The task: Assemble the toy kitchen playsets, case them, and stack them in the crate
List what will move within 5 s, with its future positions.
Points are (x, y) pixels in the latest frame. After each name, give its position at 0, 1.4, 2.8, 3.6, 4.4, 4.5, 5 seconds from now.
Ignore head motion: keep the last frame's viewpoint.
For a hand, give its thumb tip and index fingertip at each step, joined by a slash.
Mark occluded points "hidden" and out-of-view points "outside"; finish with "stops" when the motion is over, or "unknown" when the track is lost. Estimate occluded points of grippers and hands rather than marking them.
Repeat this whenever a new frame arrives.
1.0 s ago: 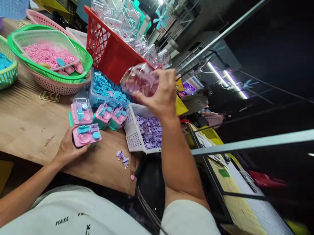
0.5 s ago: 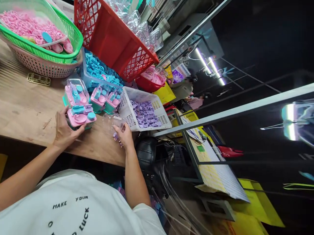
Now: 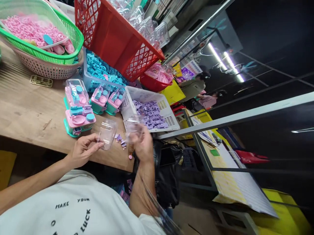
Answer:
pink and teal toy kitchen playset: (79, 120) (95, 134) (99, 138) (100, 139) (98, 138) (99, 138) (99, 134)
clear plastic lid: (107, 134) (109, 138) (101, 136) (100, 136) (97, 136) (97, 136) (102, 134)
clear plastic lid: (133, 128) (143, 111) stops
left hand: (104, 142)/(103, 145) (98, 151)/(93, 116) (109, 150)/(100, 125) (108, 150)/(100, 126) (106, 148)/(99, 126) (106, 149)/(99, 126) (106, 149)/(97, 122)
right hand: (131, 131)/(133, 125) (103, 156)/(107, 124) (99, 152)/(94, 126) (100, 150)/(90, 128) (100, 147)/(87, 129) (100, 146)/(86, 129) (93, 149)/(93, 121)

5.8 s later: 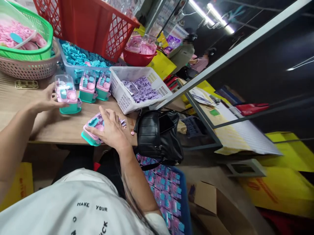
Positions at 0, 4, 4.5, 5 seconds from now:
pink and teal toy kitchen playset: (95, 129) outside outside outside
cased pink and teal toy kitchen playset: (67, 93) (175, 202) (164, 190) (163, 195)
left hand: (67, 101)/(62, 82) (177, 211)/(170, 189) (167, 201)/(161, 181) (163, 202)/(161, 185)
right hand: (86, 129)/(98, 107) outside outside unknown

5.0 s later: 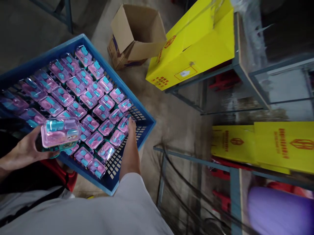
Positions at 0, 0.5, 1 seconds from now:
left hand: (58, 150)/(53, 126) (57, 148)/(51, 127) (65, 147)/(60, 125)

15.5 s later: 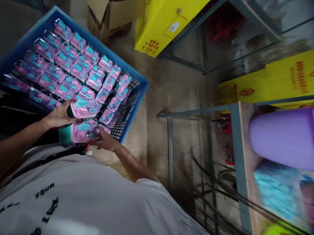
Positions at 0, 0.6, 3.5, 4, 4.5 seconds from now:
cased pink and teal toy kitchen playset: (85, 109) (93, 114) hidden (114, 102) (115, 102)
cased pink and teal toy kitchen playset: (80, 133) (80, 139) hidden (118, 119) (117, 118)
left hand: (82, 119)/(76, 101) (84, 125)/(92, 101) unknown
right hand: (86, 147)/(90, 127) (90, 133)/(92, 132) unknown

